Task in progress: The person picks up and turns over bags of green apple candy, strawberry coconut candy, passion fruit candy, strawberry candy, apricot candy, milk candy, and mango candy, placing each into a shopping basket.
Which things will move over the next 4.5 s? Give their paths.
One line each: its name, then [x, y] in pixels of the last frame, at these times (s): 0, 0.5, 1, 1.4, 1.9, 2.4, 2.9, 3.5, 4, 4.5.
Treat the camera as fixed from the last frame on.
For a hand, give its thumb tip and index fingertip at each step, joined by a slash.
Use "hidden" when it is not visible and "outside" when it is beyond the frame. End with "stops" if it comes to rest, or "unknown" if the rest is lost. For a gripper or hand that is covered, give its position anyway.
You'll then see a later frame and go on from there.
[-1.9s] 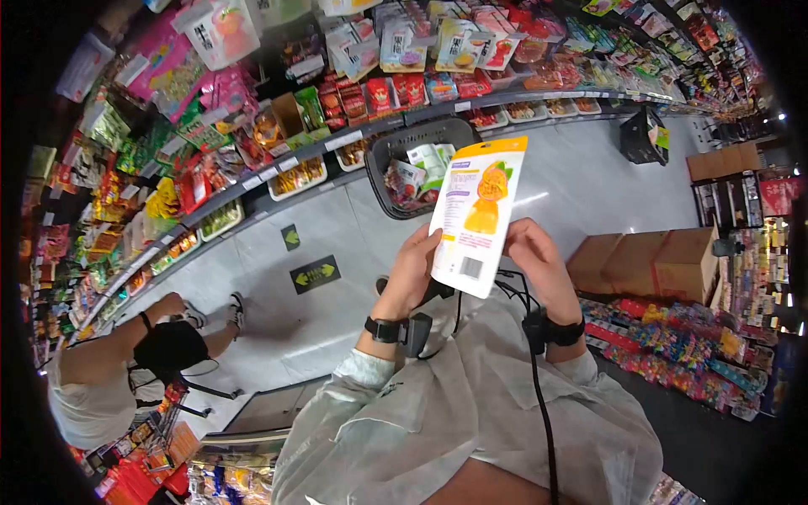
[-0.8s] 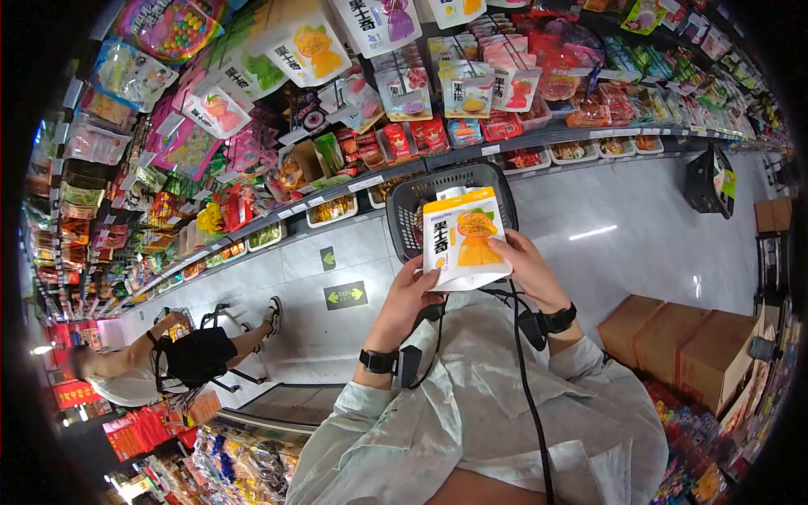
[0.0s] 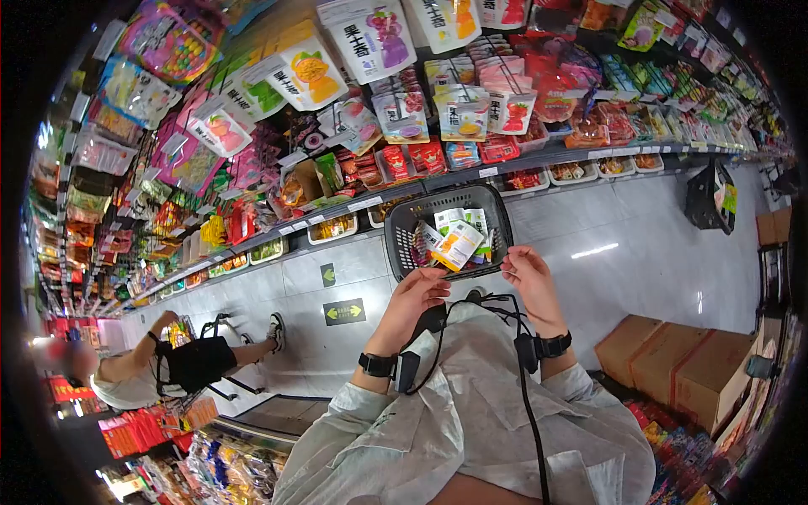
yellow and white passion fruit candy bag: [308, 74] [308, 74] [308, 74] [308, 74] [308, 74] [304, 75] [309, 83] [293, 134] [311, 224] [290, 292]
left hand: [432, 280]/[443, 275] [359, 306]/[368, 301] [292, 329]/[299, 327] [269, 325]/[275, 323] [256, 266]/[263, 263] [270, 119]/[274, 109] [283, 109]/[288, 100] [271, 164]/[282, 151] [295, 242]/[310, 240] [293, 303]/[318, 301]
right hand: [515, 255]/[510, 252] [432, 281]/[430, 278] [336, 320]/[335, 315] [303, 291]/[304, 288] [313, 219]/[314, 219] [322, 84]/[339, 70] [308, 92]/[319, 84] [295, 146]/[309, 129] [330, 225]/[327, 228] [299, 300]/[306, 274]

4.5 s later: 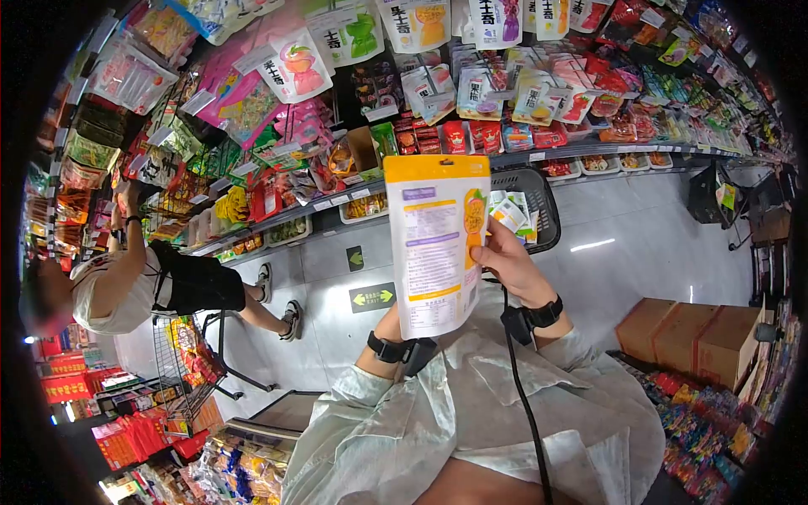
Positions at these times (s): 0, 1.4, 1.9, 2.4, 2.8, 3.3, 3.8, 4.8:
yellow and white passion fruit candy bag: [438, 244] [595, 290] [600, 267] [575, 223] [557, 211] [574, 178] [465, 219] [465, 219]
left hand: [439, 258]/[466, 256] [572, 324]/[570, 312] [579, 302]/[575, 292] [555, 244]/[552, 241] [542, 223]/[543, 222] [571, 202]/[573, 203] [590, 212]/[592, 209] [607, 207]/[607, 208]
right hand: [471, 248]/[463, 221] [613, 307]/[609, 298] [621, 283]/[615, 274] [599, 242]/[597, 221] [586, 237]/[578, 224] [623, 191]/[614, 187] [626, 179]/[618, 177] [684, 191]/[677, 189]

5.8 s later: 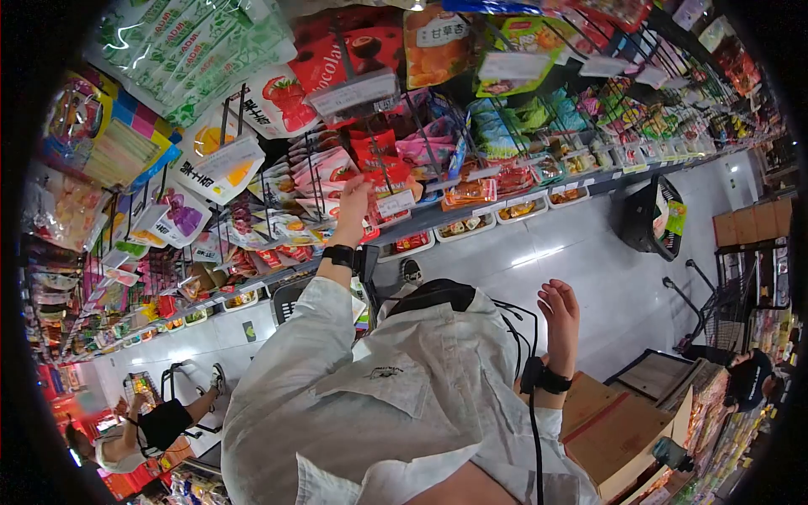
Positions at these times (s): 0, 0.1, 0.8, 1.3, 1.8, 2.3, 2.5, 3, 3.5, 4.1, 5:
red Astavt strawberry candy bag: [390, 187] [393, 185] [406, 231] [442, 300] [424, 314] [387, 354] [383, 356] [352, 335] [335, 318] stops
left hand: [368, 183]/[367, 177] [377, 184]/[375, 180] [372, 223]/[385, 224] [427, 330]/[436, 320] [372, 411]/[357, 386] [335, 465]/[327, 449] [326, 462]/[320, 448] [298, 422]/[293, 409] [288, 386]/[284, 375] [273, 389]/[277, 376] [303, 394]/[308, 394]
right hand: [553, 288]/[551, 282] [546, 278]/[544, 272] [528, 250]/[524, 242] [506, 328]/[503, 300] [429, 402]/[420, 382] [344, 468]/[335, 442] [339, 458]/[332, 431] [311, 398]/[309, 376] [304, 349]/[300, 335] [302, 350]/[299, 339] [366, 397]/[363, 384]

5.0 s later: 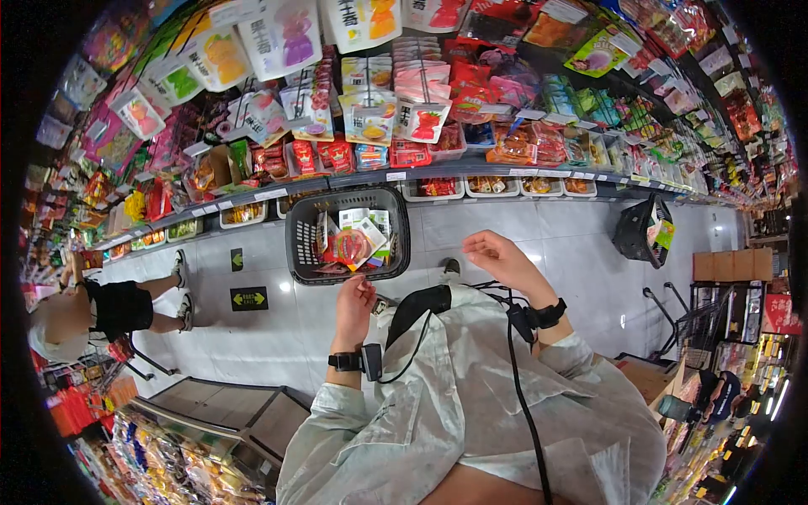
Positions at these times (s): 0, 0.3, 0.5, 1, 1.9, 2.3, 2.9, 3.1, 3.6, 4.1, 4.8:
red Astavt strawberry candy bag: [471, 102] [471, 102] [471, 102] [471, 102] [463, 104] [458, 122] [466, 142] [466, 153] [491, 188] [524, 204] [471, 226]
left hand: [357, 278]/[362, 278] [409, 255]/[413, 256] [459, 229]/[462, 230] [498, 180]/[499, 180] [481, 84]/[469, 79] [473, 96]/[471, 97] [480, 94]/[486, 104] [478, 108]/[485, 120] [503, 145]/[498, 147] [578, 161]/[576, 160] [542, 264]/[527, 249]
right hand: [472, 257]/[466, 246] [526, 231]/[521, 224] [552, 215]/[547, 210] [571, 180]/[565, 176] [503, 87]/[497, 82] [497, 93]/[489, 89] [507, 100]/[507, 105] [512, 94]/[510, 94] [550, 131]/[547, 124] [572, 178]/[570, 169] [557, 234]/[553, 220]

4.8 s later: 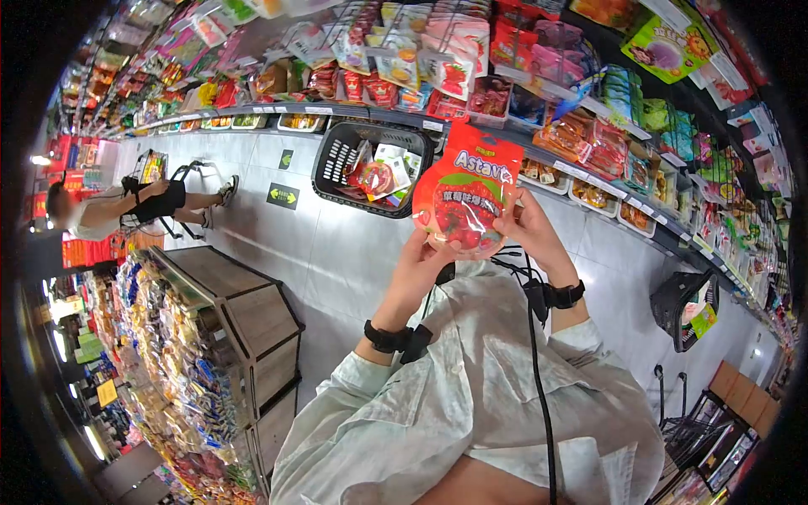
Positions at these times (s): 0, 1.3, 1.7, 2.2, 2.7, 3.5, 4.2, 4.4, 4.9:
red Astavt strawberry candy bag: [468, 193] [371, 221] [376, 178] [392, 168] [392, 168] hidden hidden hidden hidden
left hand: [456, 243]/[451, 221] [294, 253]/[301, 243] [302, 190]/[308, 180] [314, 180]/[325, 174] [270, 198]/[279, 195] [202, 235]/[207, 231] [181, 169]/[185, 168] [188, 150]/[192, 149] [186, 96]/[191, 94]
right hand: [494, 219]/[501, 201] [318, 233]/[325, 209] [340, 156]/[358, 136] [375, 152]/[375, 151] [316, 161]/[318, 160] [214, 204]/[219, 200] [208, 143]/[212, 141] [223, 131]/[229, 133] [202, 77]/[207, 75]

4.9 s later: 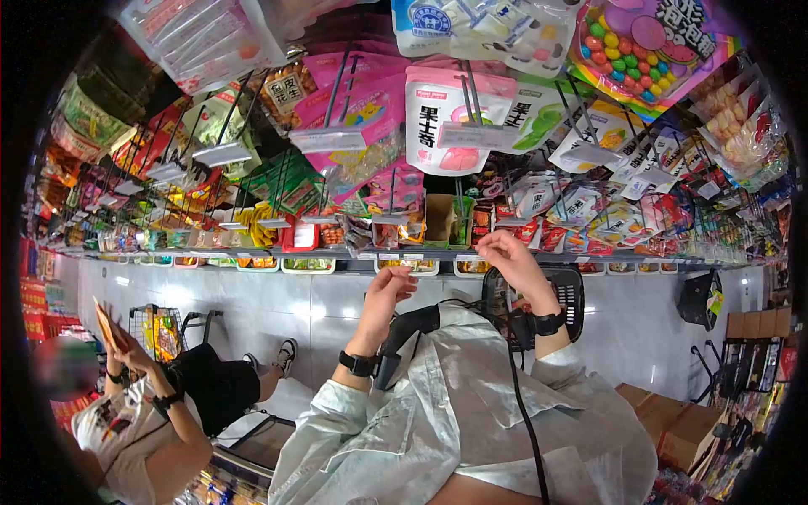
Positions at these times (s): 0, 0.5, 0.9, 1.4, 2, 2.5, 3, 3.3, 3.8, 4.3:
pink and white peach candy bag: [452, 122] [454, 128] [459, 144] [462, 196] [468, 329] [559, 412] [611, 457] [609, 446] [635, 393] [634, 356]
left hand: [402, 277]/[409, 271] [432, 184]/[412, 171] [425, 203]/[418, 194] [419, 250]/[417, 242] [435, 352]/[441, 334] [534, 417]/[531, 431] [575, 445]/[576, 439] [582, 443]/[579, 434] [608, 390]/[606, 384] [611, 356]/[606, 351]
right hand: [483, 251]/[481, 246] [486, 182]/[495, 156] [481, 196]/[474, 176] [478, 255]/[477, 231] [475, 374]/[484, 351] [544, 448]/[557, 424] [591, 466]/[599, 449] [594, 453]/[598, 439] [620, 409]/[624, 396] [627, 374]/[623, 360]

